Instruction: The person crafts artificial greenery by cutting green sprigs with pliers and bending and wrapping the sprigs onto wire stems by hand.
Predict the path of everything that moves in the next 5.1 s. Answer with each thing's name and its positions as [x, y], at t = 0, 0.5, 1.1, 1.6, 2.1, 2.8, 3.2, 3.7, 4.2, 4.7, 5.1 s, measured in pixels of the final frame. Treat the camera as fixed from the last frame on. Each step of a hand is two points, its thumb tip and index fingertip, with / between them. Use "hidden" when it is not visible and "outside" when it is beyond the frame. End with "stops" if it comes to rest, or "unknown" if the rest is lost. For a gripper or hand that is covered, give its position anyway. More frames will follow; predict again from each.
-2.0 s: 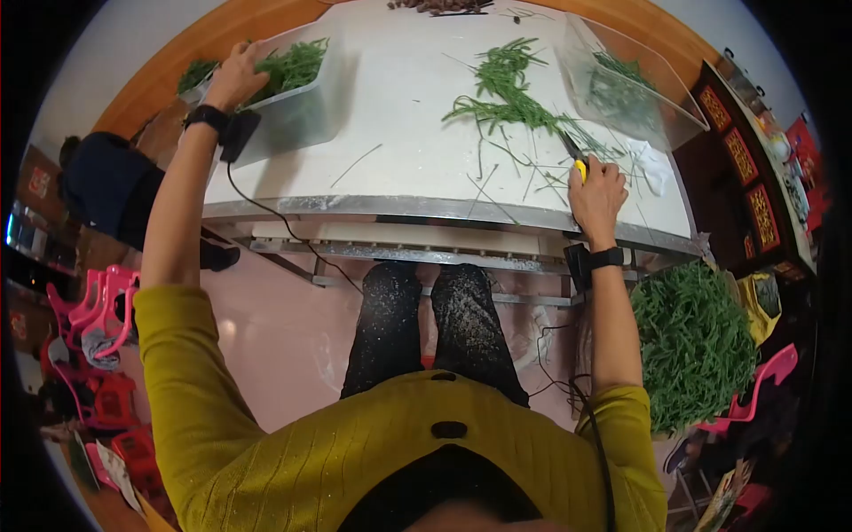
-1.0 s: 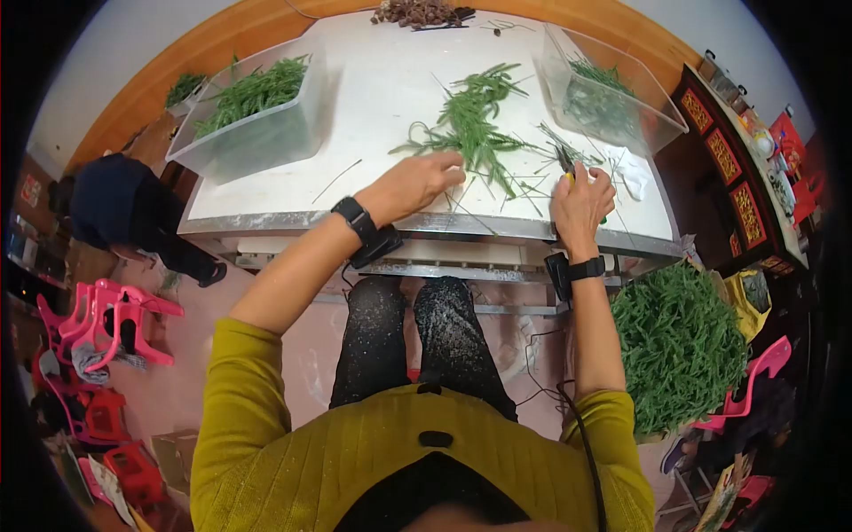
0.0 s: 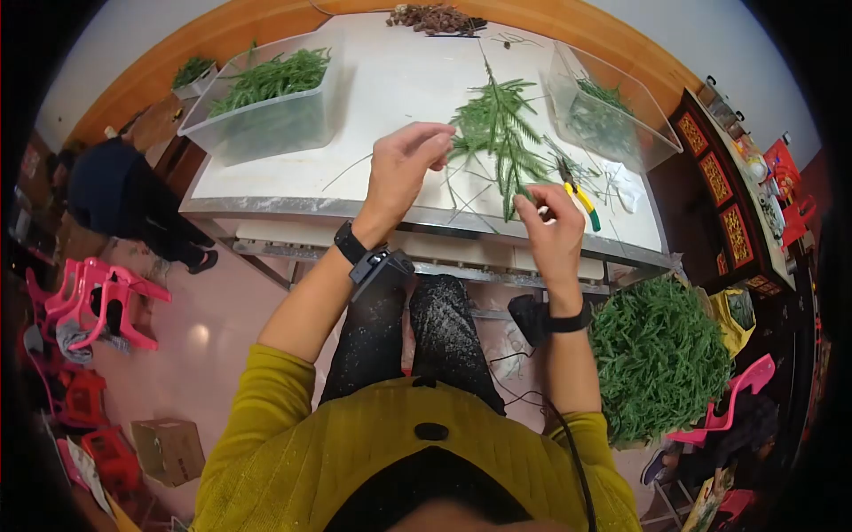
green sprig with wire stem: [503, 133] [462, 203] [525, 201] [451, 230] [445, 236] [425, 215] [417, 217] [414, 235] [436, 240] [452, 252] [443, 258]
left hand: [443, 137]/[452, 132] [412, 177]/[424, 176] [467, 344]/[470, 338] [450, 206]/[447, 215] [438, 192]/[439, 207] [403, 181]/[406, 190] [403, 190]/[407, 190] [405, 201]/[410, 196] [422, 225]/[428, 222] [438, 239]/[449, 241] [436, 237]/[437, 253]
right hand: [520, 199]/[527, 189] [542, 249]/[536, 241] [513, 209]/[509, 231] [454, 236]/[447, 251] [451, 238]/[443, 251] [479, 295]/[484, 264] [464, 312]/[463, 301] [488, 251]/[480, 248] [456, 220]/[450, 211] [453, 233]/[452, 224] [446, 238]/[446, 230]

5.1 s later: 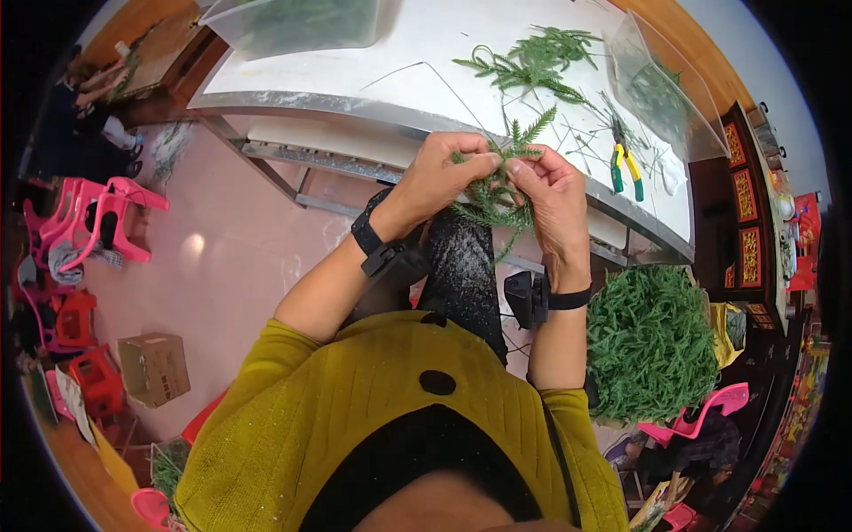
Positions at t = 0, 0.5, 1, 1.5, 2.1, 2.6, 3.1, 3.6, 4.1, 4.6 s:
green sprig with wire stem: [501, 184] [491, 179] [493, 189] [489, 197] [492, 205] [490, 200] [492, 191] [498, 214] [495, 218] [497, 210]
left hand: [499, 158]/[494, 176] [498, 143]/[497, 160] [507, 153]/[502, 183] [494, 151]/[497, 179] [504, 193]/[495, 198] [485, 187]/[475, 187] [481, 188]/[479, 181] [498, 181]/[496, 204] [511, 177]/[505, 199] [505, 194]/[502, 200]
right hand: [510, 162]/[509, 154] [512, 178]/[510, 167] [503, 178]/[498, 167] [509, 180]/[505, 167] [516, 195]/[510, 173] [500, 201]/[500, 189] [505, 183]/[493, 173] [509, 188]/[507, 180] [518, 193]/[516, 180] [518, 199]/[516, 179]

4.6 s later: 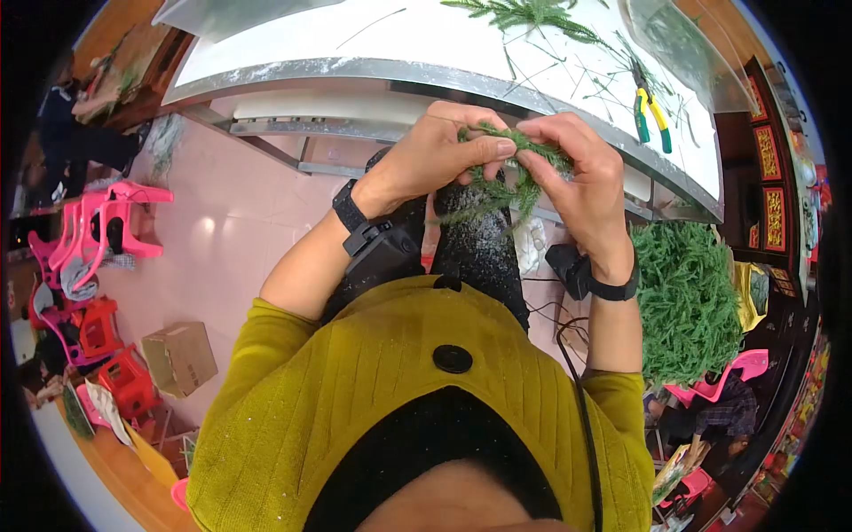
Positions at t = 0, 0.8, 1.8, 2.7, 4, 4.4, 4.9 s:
yellow and green handled pliers: [646, 97] [646, 97] [648, 89] [555, 50] [616, 81] stops
green sprig with wire stem: [506, 169] [528, 142] [511, 50] [523, 53] outside outside outside
left hand: [514, 149]/[512, 156] [544, 128]/[546, 116] [537, 41]/[532, 32] [538, 50]/[532, 37] outside outside unknown
right hand: [530, 155]/[526, 131] [552, 137]/[559, 125] [642, 111]/[658, 95] [564, 81]/[569, 66] [609, 90]/[630, 74] stops

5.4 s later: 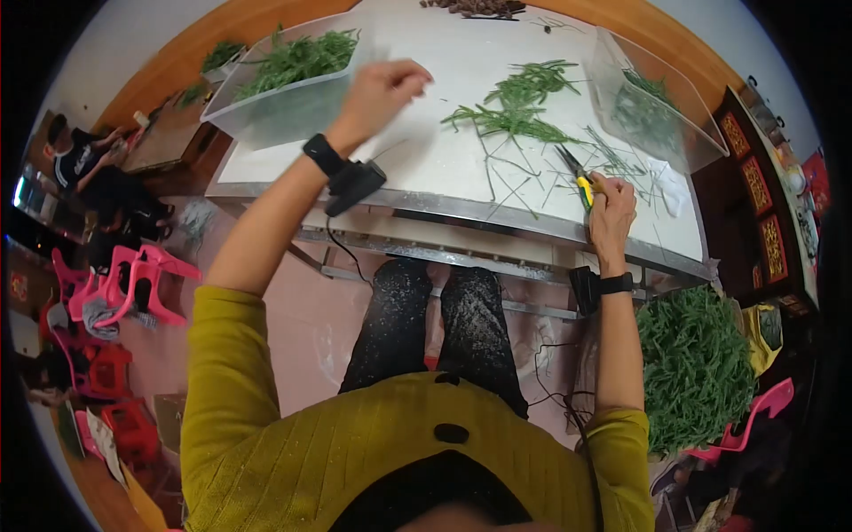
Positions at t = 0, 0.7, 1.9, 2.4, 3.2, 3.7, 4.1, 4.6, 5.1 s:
green sprig with wire stem: hidden [508, 110] [468, 206] [449, 217] [465, 248] [480, 232] [472, 240] [448, 243] [463, 244]
left hand: [422, 80]/[429, 78] [478, 145]/[472, 146] [476, 209]/[479, 200] [450, 209]/[460, 210] [464, 234]/[474, 232] [469, 236]/[479, 237] [463, 224]/[477, 213] [445, 220]/[457, 214] [453, 226]/[468, 226]
right hand: [604, 194]/[599, 175] [602, 193]/[603, 183] [504, 313]/[499, 301] [520, 282]/[520, 281] [478, 239]/[477, 218] [496, 214]/[493, 202] [496, 230]/[490, 217] [461, 262]/[452, 241] [486, 234]/[477, 223]

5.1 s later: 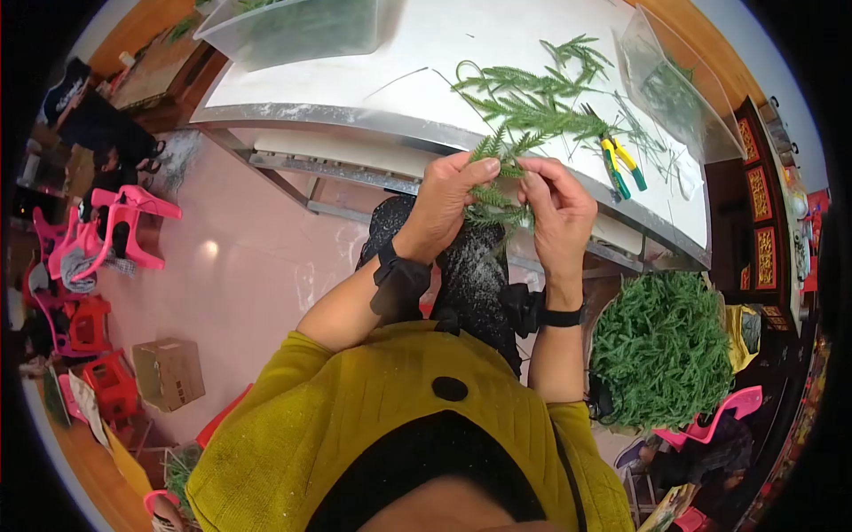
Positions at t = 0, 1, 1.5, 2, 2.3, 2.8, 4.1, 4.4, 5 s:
green sprig with wire stem: [498, 182] [500, 201] [507, 219] [494, 211] [498, 209] [502, 208] [491, 212] [498, 218] [527, 247]
left hand: [489, 161]/[503, 164] [503, 175]/[501, 194] [514, 192]/[511, 208] [498, 208]/[484, 200] [493, 205]/[482, 202] [497, 206]/[492, 201] [497, 212]/[482, 205] [502, 224]/[487, 214] [523, 256]/[528, 229]
right hand: [526, 175]/[518, 162] [512, 191]/[515, 183] [535, 216]/[523, 199] [518, 208]/[522, 191] [508, 209]/[502, 207] [514, 204]/[506, 199] [519, 213]/[515, 188] [521, 225]/[519, 202] [565, 246]/[570, 233]

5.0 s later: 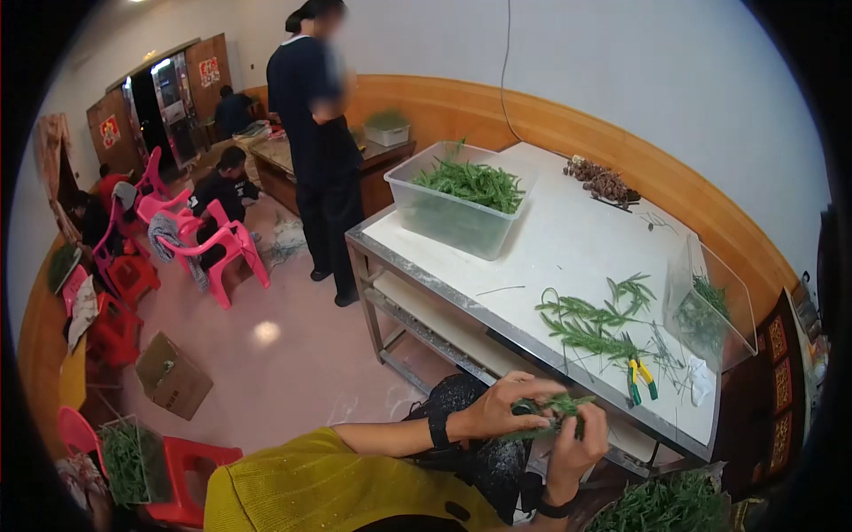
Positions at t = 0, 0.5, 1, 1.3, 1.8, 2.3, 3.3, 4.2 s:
green sprig with wire stem: [551, 411] [543, 414] [541, 419] [534, 412] [538, 394] [539, 397] [574, 339] [571, 330]
left hand: [547, 413]/[555, 399] [540, 399]/[552, 390] [532, 425]/[545, 399] [535, 410]/[540, 384] [542, 390]/[549, 370] [540, 391]/[551, 385] [585, 331]/[577, 329] [578, 324]/[574, 318]
right hand: [575, 417]/[580, 408] [557, 418]/[562, 409] [553, 414]/[558, 412] [541, 405]/[545, 402] [543, 396]/[547, 396] [542, 394]/[546, 391] [627, 378]/[642, 361] [625, 400]/[637, 380]

